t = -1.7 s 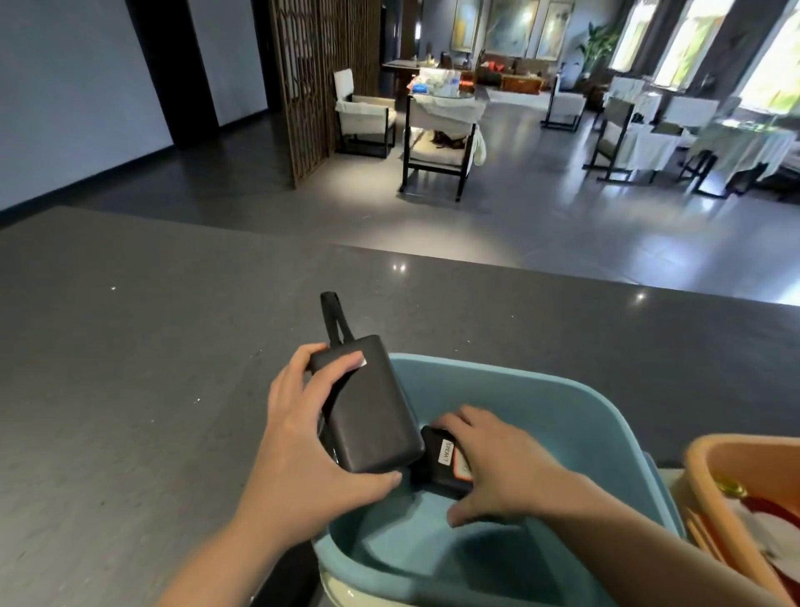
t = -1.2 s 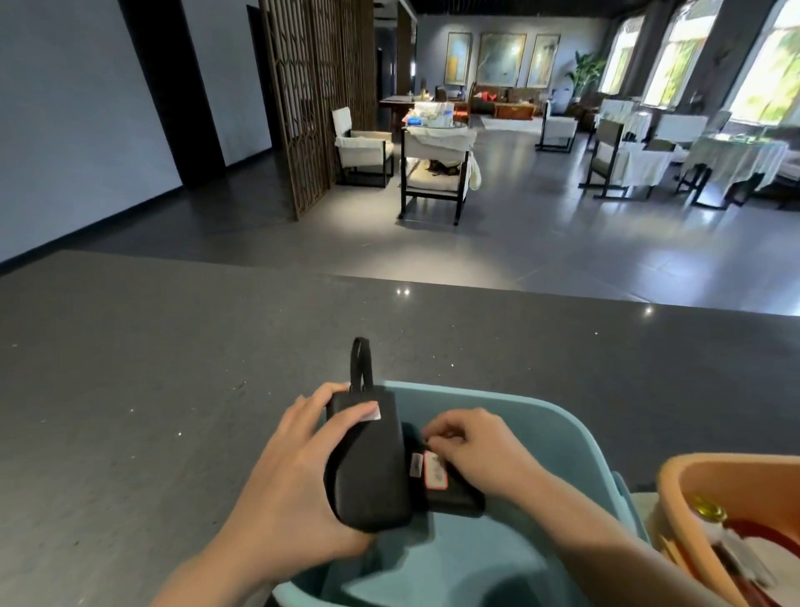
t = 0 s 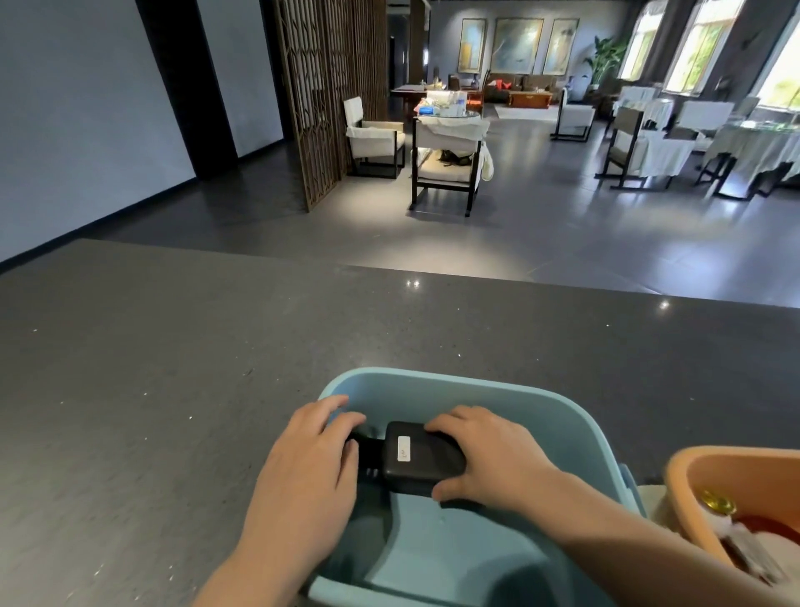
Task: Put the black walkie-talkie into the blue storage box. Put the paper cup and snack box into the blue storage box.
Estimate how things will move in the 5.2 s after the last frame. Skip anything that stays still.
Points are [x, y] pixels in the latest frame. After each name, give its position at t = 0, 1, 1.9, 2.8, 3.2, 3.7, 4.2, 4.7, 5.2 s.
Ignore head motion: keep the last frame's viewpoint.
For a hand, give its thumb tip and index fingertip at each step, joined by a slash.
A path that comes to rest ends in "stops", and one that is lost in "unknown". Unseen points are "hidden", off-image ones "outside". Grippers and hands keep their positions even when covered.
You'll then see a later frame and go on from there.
black walkie-talkie-like device with loop strap: [422, 458] [448, 464] hidden hidden hidden hidden hidden hidden hidden
left hand: [355, 436]/[368, 414] [610, 553]/[593, 519] unknown
right hand: [431, 493]/[424, 424] [655, 582]/[658, 510] unknown

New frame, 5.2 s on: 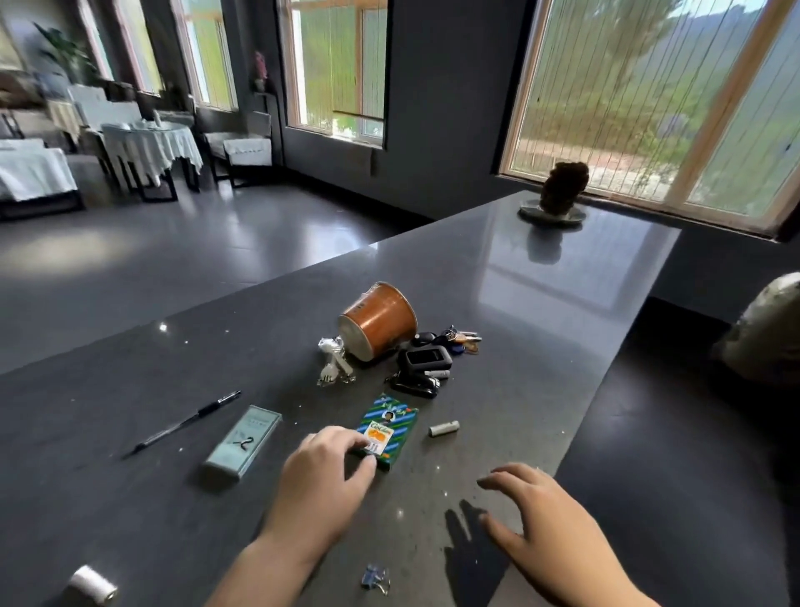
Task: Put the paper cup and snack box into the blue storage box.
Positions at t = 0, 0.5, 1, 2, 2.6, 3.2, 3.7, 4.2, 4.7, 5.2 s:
orange paper noodle cup: [376, 322] [394, 317] [357, 322] [301, 494] [245, 555] hidden hidden hidden hidden hidden
green and blue striped snack box: [385, 429] [385, 429] [385, 429] [374, 436] [350, 440] hidden hidden hidden hidden hidden
left hand: [373, 449]/[371, 435] [411, 320]/[395, 279] [388, 339]/[337, 294] [334, 492]/[273, 407] [309, 520]/[187, 528] unknown
right hand: [472, 510]/[466, 471] [475, 354]/[465, 338] [457, 343]/[444, 330] [367, 464]/[373, 383] [362, 482]/[320, 400] unknown

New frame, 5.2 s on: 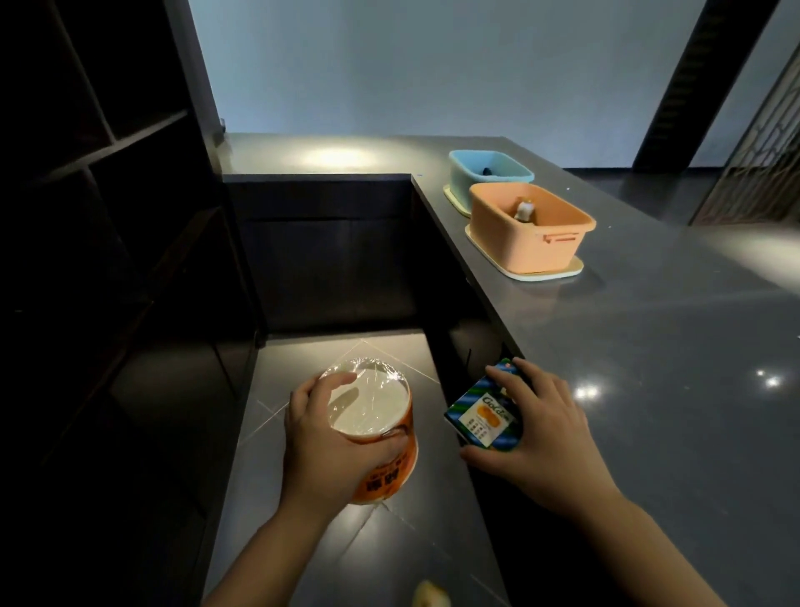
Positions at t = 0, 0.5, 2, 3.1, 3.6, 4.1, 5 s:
orange paper noodle cup: [371, 428] [361, 276] [468, 108] [474, 148] [482, 154] [486, 174] [491, 164]
green and blue striped snack box: [489, 409] [430, 262] [508, 142] [507, 139] [510, 133] [519, 138] [513, 140]
left hand: [402, 452]/[359, 377] [381, 288]/[355, 253] [469, 116]/[472, 98] [473, 145]/[498, 140] [477, 152]/[510, 146] [484, 166]/[512, 171] [504, 143]/[496, 159]
right hand: [461, 453]/[484, 360] [410, 279]/[424, 236] [488, 149]/[521, 131] [490, 148]/[519, 129] [493, 138]/[525, 127] [502, 145]/[536, 129] [496, 147]/[527, 131]

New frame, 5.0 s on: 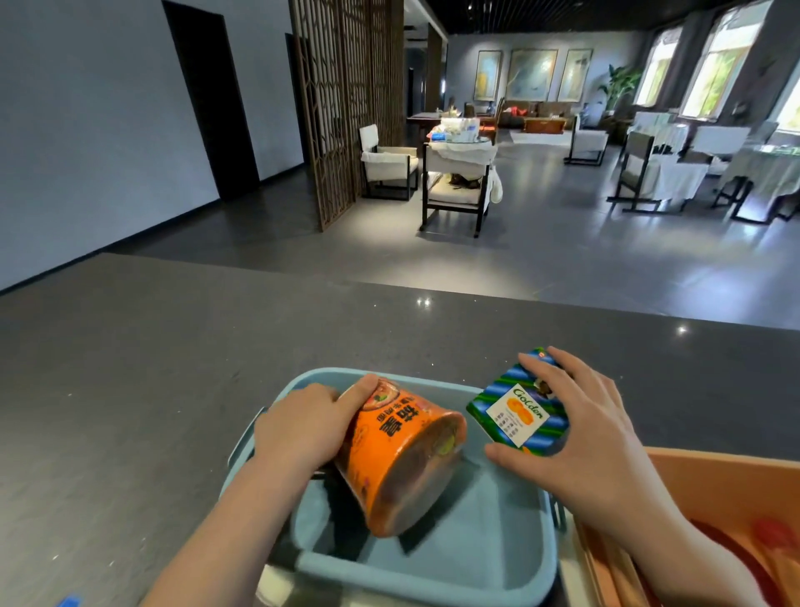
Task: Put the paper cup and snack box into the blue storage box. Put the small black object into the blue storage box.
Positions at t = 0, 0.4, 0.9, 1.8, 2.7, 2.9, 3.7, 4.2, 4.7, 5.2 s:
black walkie-talkie-like device with loop strap: [415, 453] [415, 453] [415, 453] [415, 453] [397, 448] [398, 448] [393, 445] [393, 445] hidden hidden
orange paper noodle cup: [398, 453] [408, 467] [444, 455] [483, 507] [454, 499] [454, 499] [454, 499] [454, 499] hidden hidden
green and blue striped snack box: [521, 407] [521, 409] [540, 394] [520, 409] [447, 416] [477, 427] [487, 437] [487, 437] hidden hidden
left hand: [372, 375]/[354, 411] [394, 398]/[410, 381] [409, 386]/[422, 391] [464, 526]/[458, 426] [368, 469]/[396, 403] [372, 468]/[398, 404] [394, 424]/[401, 393] [569, 540]/[593, 507] unknown
right hand: [486, 457]/[517, 353] [485, 458]/[519, 354] [509, 441]/[538, 339] [485, 455]/[513, 355] [435, 383]/[458, 413] [459, 390]/[471, 415] [504, 428]/[500, 432] outside/[677, 580] unknown

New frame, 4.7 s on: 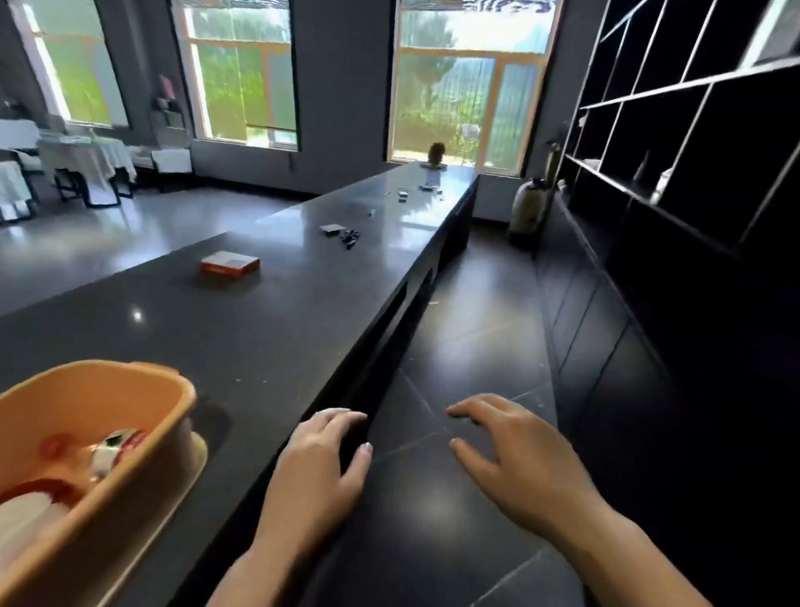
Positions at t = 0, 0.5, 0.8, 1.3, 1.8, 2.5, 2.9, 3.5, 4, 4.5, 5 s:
left hand: [368, 441]/[367, 410] [485, 347]/[481, 333] [468, 287]/[466, 278] [458, 251]/[456, 244] [459, 221]/[458, 216] [455, 197]/[454, 193] [464, 186]/[463, 183] [451, 181]/[449, 179] [433, 183]/[431, 181] [433, 185]/[420, 183] [428, 187]/[416, 184]
right hand: [449, 437]/[441, 406] [551, 349]/[547, 336] [520, 293]/[517, 284] [494, 248]/[491, 242] [489, 212]/[486, 210] [480, 199]/[479, 197] [490, 188]/[489, 185] [475, 183]/[473, 181] [454, 182]/[451, 182] [438, 180]/[433, 179] [427, 183]/[421, 182]

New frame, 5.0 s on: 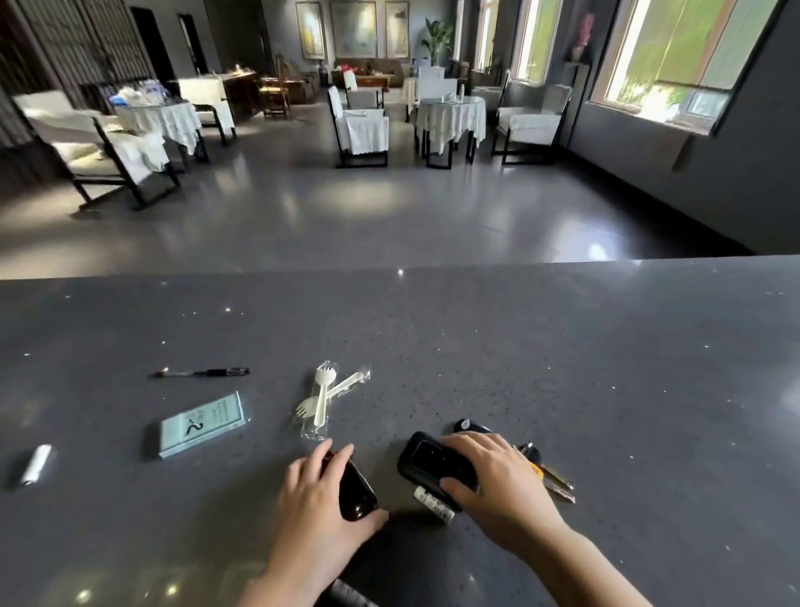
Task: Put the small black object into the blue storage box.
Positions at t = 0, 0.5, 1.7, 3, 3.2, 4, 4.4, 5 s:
small glossy black key fob: [351, 488] [352, 490] outside hidden hidden hidden hidden hidden
black rounded rectangular gadget: [436, 466] [428, 458] outside hidden hidden hidden hidden hidden
left hand: [391, 505]/[354, 430] [389, 501]/[345, 429] outside unknown
right hand: [441, 477]/[437, 437] [409, 473]/[425, 430] outside unknown

